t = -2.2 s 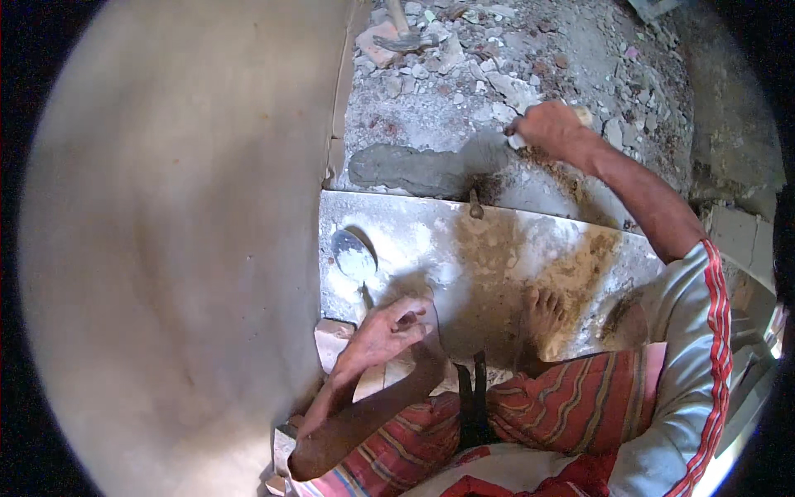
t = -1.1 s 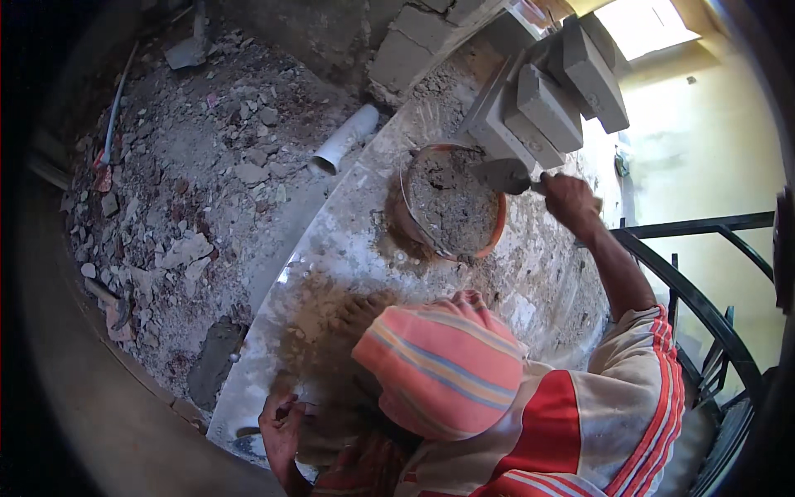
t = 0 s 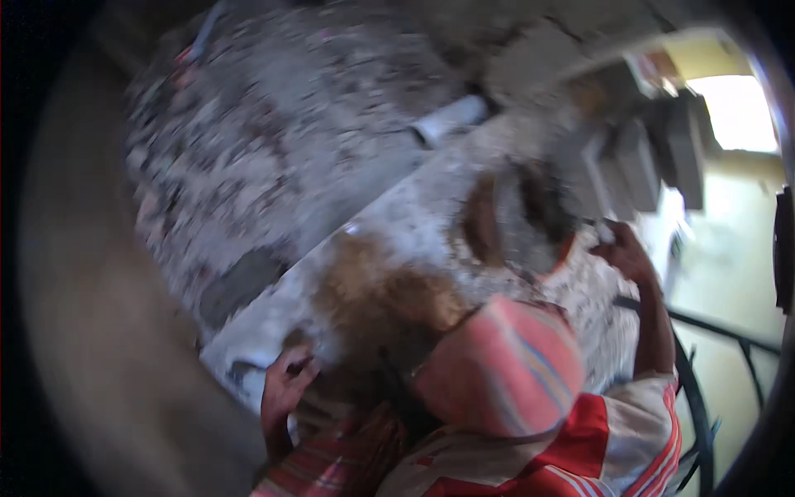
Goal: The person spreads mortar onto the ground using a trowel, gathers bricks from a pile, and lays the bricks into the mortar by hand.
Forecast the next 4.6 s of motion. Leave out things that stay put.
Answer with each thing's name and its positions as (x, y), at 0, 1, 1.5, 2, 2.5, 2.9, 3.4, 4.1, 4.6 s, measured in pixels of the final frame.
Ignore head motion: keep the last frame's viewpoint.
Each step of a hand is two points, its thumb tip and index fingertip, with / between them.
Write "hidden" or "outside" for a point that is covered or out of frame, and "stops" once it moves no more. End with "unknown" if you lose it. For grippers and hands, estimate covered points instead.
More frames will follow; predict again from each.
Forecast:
pointed steel trowel with pale handle: (571, 214) (192, 313) (198, 319) (187, 305) (217, 287) (224, 270) (241, 256) (213, 283) (209, 300)
left hand: (316, 368)/(309, 353) (352, 398)/(335, 371) (351, 405)/(338, 382) (352, 407)/(338, 384) (351, 408)/(338, 384) (353, 408)/(338, 383) (346, 407)/(331, 383) (351, 401)/(337, 378) (364, 394)/(350, 368)
right hand: (592, 252)/(595, 230) (242, 280)/(230, 270) (235, 291)/(232, 273) (218, 281)/(228, 261) (253, 271)/(262, 249) (257, 255)/(259, 237) (272, 240)/(275, 224) (243, 260)/(239, 245) (230, 268)/(222, 252)

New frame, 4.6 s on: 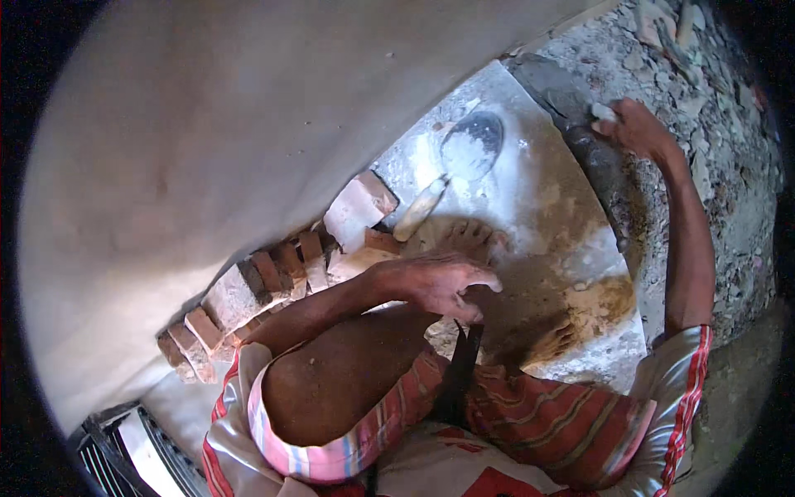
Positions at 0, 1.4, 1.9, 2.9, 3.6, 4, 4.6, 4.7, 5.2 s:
pointed steel trowel with pale handle: (581, 107) (684, 244) (684, 257) (688, 249) (698, 255) stops
orange brick with white stains: (360, 209) (369, 197) (373, 196) (426, 180) (589, 166) (629, 124) (601, 136) (596, 138) (592, 139)
left hand: (480, 325)/(496, 290) (381, 220)/(346, 174) (385, 218)/(356, 172) (424, 208)/(391, 99) (591, 152)/(510, 20) (618, 88)/(599, 46) (551, 91)/(527, 55) (552, 101)/(536, 65) (557, 99)/(554, 76)
right hand: (603, 131)/(614, 118) (674, 283)/(681, 284) (673, 289)/(670, 294) (663, 274)/(676, 274) (656, 208)/(662, 152) (619, 189)/(637, 97) (585, 172)/(611, 124) (578, 172)/(605, 126) (573, 176)/(595, 129)

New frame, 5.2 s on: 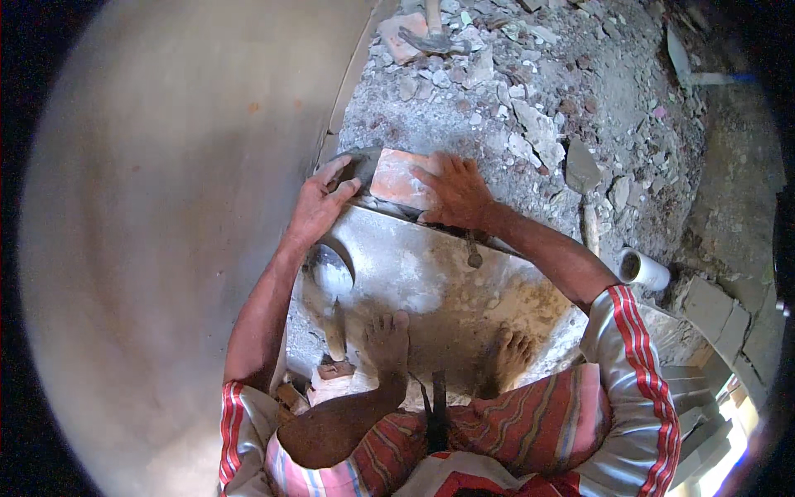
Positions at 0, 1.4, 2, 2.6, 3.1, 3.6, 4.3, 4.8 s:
orange brick with white stains: (417, 181) (414, 181) (412, 184) (495, 168) (557, 237) (469, 304) (461, 278) (462, 276)
left hand: (357, 184)/(350, 162) (368, 178)/(362, 156) (369, 189)/(371, 157) (316, 202)/(307, 173) (405, 363)/(412, 330) (327, 392)/(324, 365) outside outside/(300, 496)
right hand: (427, 221)/(415, 170) (419, 217)/(410, 170) (420, 221)/(409, 171) (499, 184)/(510, 148) (590, 251)/(565, 232) (480, 324)/(466, 272) (472, 300)/(467, 260) (477, 317)/(472, 256)

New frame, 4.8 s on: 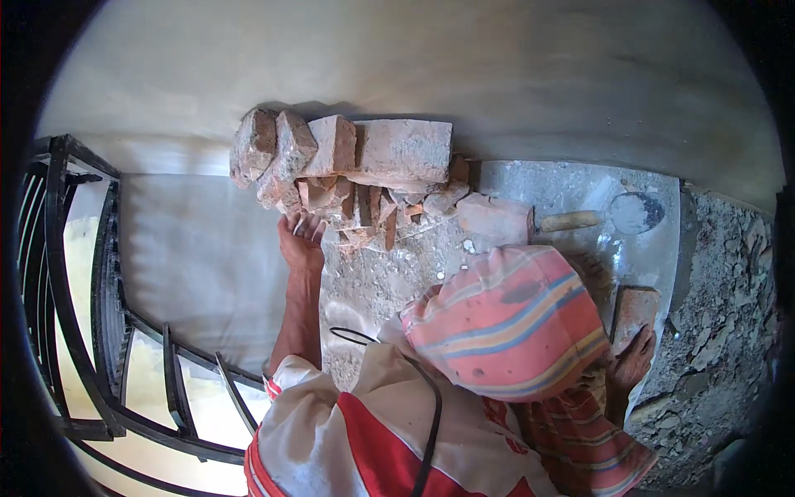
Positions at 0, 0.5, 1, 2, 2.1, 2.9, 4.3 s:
small broken brick chunk: (252, 147) (252, 147) (259, 141) (273, 261) (279, 270) (364, 277) (366, 282)
dusty pale pink brick: (329, 145) (329, 145) (329, 145) (329, 145) (329, 145) (336, 148) (503, 165)
left hand: (277, 221)/(298, 213) (239, 216)/(238, 218) (295, 178)/(251, 141) (276, 257)/(265, 261) (285, 263)/(280, 264) (358, 277)/(370, 272) (376, 273)/(374, 268)
right hand: (607, 346)/(649, 327) (618, 339)/(652, 328) (634, 336)/(651, 323) (643, 307)/(660, 291) (642, 299)/(656, 283) (344, 180)/(307, 130) (517, 216)/(498, 157)

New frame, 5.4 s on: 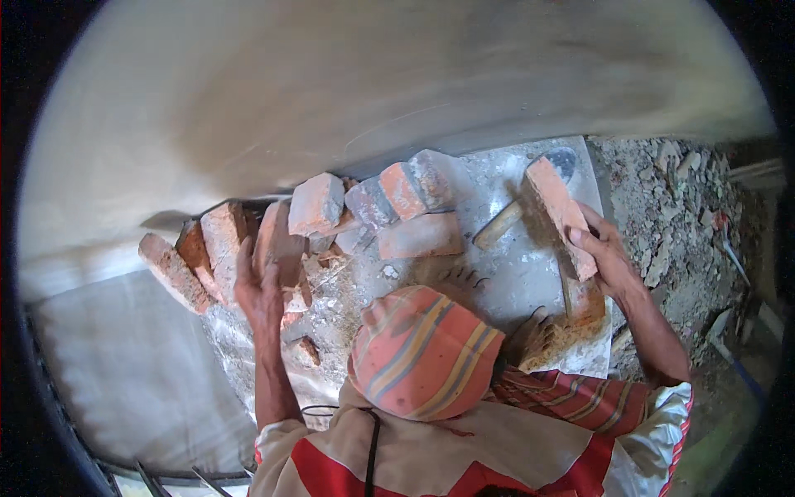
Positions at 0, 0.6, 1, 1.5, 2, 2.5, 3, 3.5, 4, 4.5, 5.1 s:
dusty pale pink brick: (559, 217) (540, 220) (583, 237) (514, 268) (513, 280) (514, 278) (517, 271) (512, 267) (534, 273) stops
red brick crusted with mortar: (401, 191) (401, 191) (401, 191) (401, 191) (395, 193) (393, 189) (371, 207) (325, 227) (376, 193) (614, 207) (667, 212)
left hand: (271, 267)/(249, 239) (292, 270)/(286, 240) (283, 263)/(268, 238) (421, 217)/(405, 146) (397, 232)/(374, 158) (397, 214)/(363, 154) (364, 218)/(313, 173) (249, 218)/(254, 182) (312, 144)/(318, 122) (618, 184)/(594, 122) (615, 183)/(580, 116)
right hand: (574, 230)/(565, 205) (588, 207)/(546, 209) (631, 234)/(591, 230) (544, 282)/(533, 263) (525, 294)/(528, 270) (525, 298)/(535, 268) (517, 303)/(530, 267) (514, 289)/(519, 262) (536, 271)/(549, 240) (592, 269)/(614, 182) (668, 220)/(667, 195)

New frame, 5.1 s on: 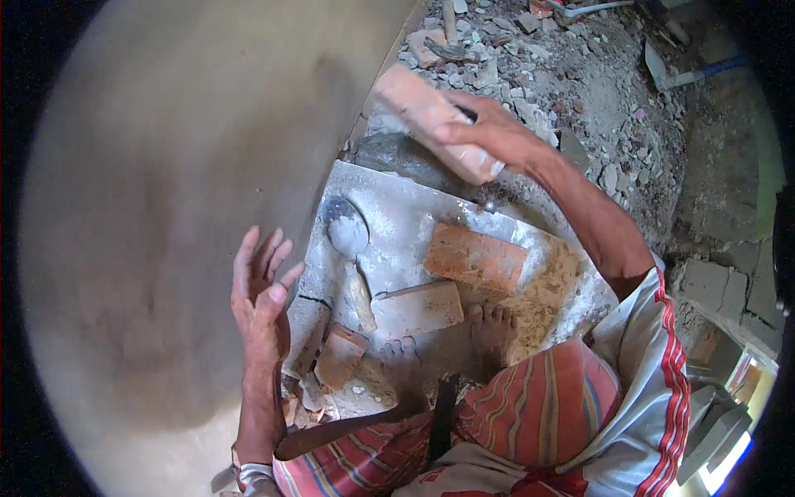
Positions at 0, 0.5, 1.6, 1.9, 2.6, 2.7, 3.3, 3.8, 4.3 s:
orange brick with white stains: (475, 257) (475, 257) (475, 257) (475, 257) (475, 257) (475, 257) (476, 258) (471, 255) (457, 279)
red brick crusted with mortar: (437, 124) (523, 165) (566, 260) (561, 283) (570, 292) (572, 287) (565, 272) stops
left hand: (281, 285)/(256, 228) (330, 297)/(311, 247) (375, 319)/(366, 284) (379, 316)/(372, 283) (382, 319)/(377, 287) (383, 319)/(377, 288) (381, 322)/(376, 292) (386, 324)/(379, 292) (384, 315)/(375, 278)
right hand: (440, 136)/(432, 99) (522, 159)/(519, 154) (578, 268)/(572, 243) (562, 306)/(568, 264) (572, 320)/(574, 274) (574, 313)/(575, 268) (488, 282)/(486, 229) (484, 290)/(473, 236) (469, 305)/(454, 248)

